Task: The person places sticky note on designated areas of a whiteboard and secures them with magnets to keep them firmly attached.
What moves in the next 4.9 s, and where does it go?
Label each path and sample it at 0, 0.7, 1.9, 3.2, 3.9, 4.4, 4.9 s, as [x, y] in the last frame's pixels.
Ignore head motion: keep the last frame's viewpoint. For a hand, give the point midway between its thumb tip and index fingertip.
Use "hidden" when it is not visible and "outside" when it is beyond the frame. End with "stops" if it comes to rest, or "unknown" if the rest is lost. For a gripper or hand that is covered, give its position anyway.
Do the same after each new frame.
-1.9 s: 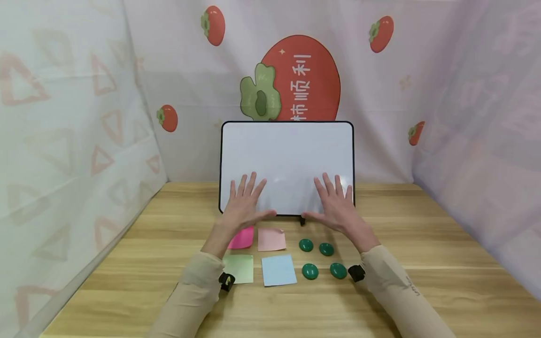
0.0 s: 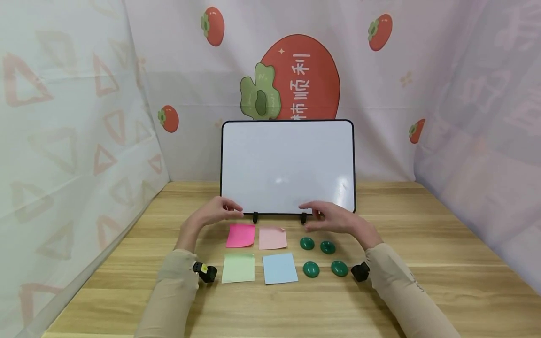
hot pink sticky note: [240, 236] [240, 236] [241, 236] [241, 226] [243, 216] [241, 198] [241, 184]
round green magnet: [307, 243] [307, 243] [307, 243] [303, 232] [303, 226] [304, 222] [302, 221]
left hand: [241, 215] [235, 228] [232, 232] [234, 219] [235, 206] [235, 190] [234, 176]
right hand: [303, 220] [305, 230] [307, 240] [305, 234] [305, 227] stops

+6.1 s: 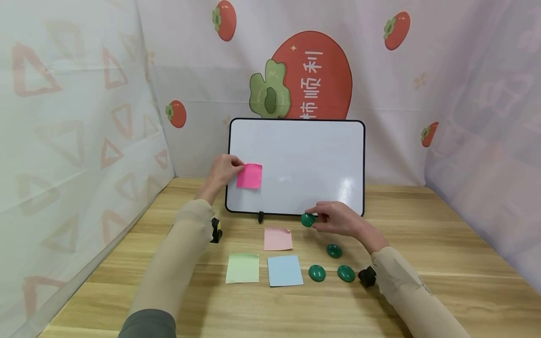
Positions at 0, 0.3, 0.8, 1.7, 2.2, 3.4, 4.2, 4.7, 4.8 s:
round green magnet: [308, 220] [303, 213] [290, 200] [274, 184] [263, 172] [253, 165] stops
right hand: [311, 221] [306, 215] [293, 202] [275, 186] [264, 174] [254, 165] [259, 165] [270, 166] [272, 168]

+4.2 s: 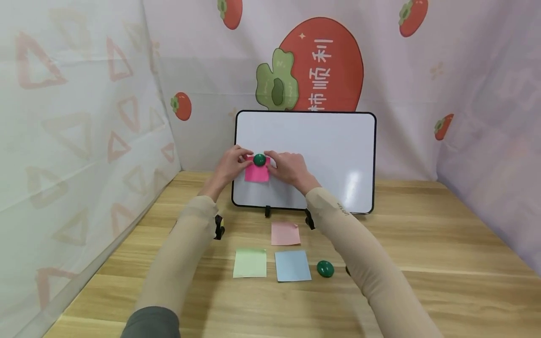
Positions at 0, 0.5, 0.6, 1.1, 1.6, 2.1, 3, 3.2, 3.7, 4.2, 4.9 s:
left hand: [252, 158] [245, 162] [245, 162] [247, 174] [247, 186] [250, 199] [246, 237] [242, 247] [237, 259] stops
right hand: [265, 159] [276, 161] [279, 163] [297, 178] [308, 191] [312, 208] [318, 233] [319, 239] [321, 251] [326, 262] [328, 273]

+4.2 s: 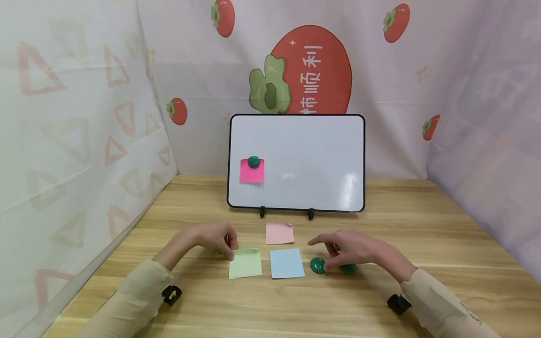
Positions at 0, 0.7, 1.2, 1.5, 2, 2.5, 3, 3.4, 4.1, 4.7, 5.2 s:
light green sticky note: [245, 263] [245, 263] [244, 264] [243, 262] [249, 248] [264, 210] [280, 184] [286, 176] stops
round green magnet: [318, 266] [319, 266] [320, 268] [320, 268] [320, 264] [321, 256] [322, 255] [322, 255] [322, 251] [300, 220] [292, 197]
left hand: [230, 258] [229, 258] [230, 257] [233, 254] [242, 235] [255, 201] [271, 175] [278, 166] stops
right hand: [318, 258] [320, 269] [321, 270] [321, 270] [322, 265] [322, 260] [323, 258] [324, 257] [323, 253] [302, 222] [294, 200]

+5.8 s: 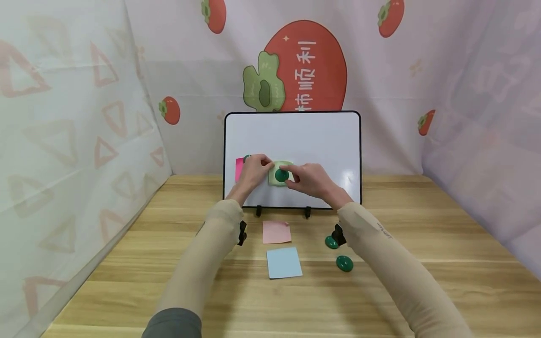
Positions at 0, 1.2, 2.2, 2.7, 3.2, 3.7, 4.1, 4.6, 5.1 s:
round green magnet: [281, 175] [283, 164] stops
left hand: [273, 164] [273, 164] [273, 163] [272, 162] [271, 166] [270, 177] [274, 191] [269, 201] [268, 212]
right hand: [284, 177] [284, 164] [283, 164] [284, 163] [287, 167] [300, 175] [309, 186] [318, 201] [321, 215]

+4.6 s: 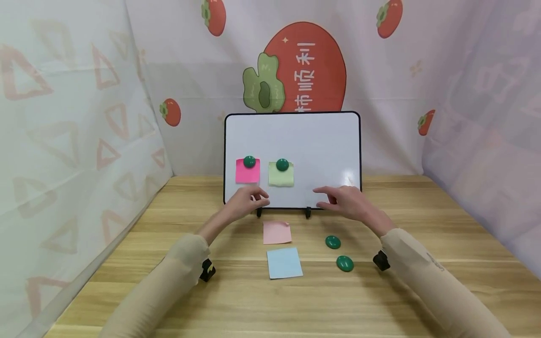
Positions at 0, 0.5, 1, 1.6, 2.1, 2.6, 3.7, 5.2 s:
pale pink sticky note: [277, 233] [277, 233] [277, 233] [279, 233] [277, 235] [277, 233] [284, 228] [307, 188]
round green magnet: [333, 241] [333, 241] [333, 241] [333, 241] [333, 241] [333, 241] [332, 237] [329, 230]
left hand: [269, 201] [267, 212] [266, 219] [265, 229] [263, 230] [262, 229] [269, 223] [296, 181]
right hand: [317, 201] [320, 215] [324, 228] [327, 232] [331, 237] [335, 244] [334, 240] [331, 233]

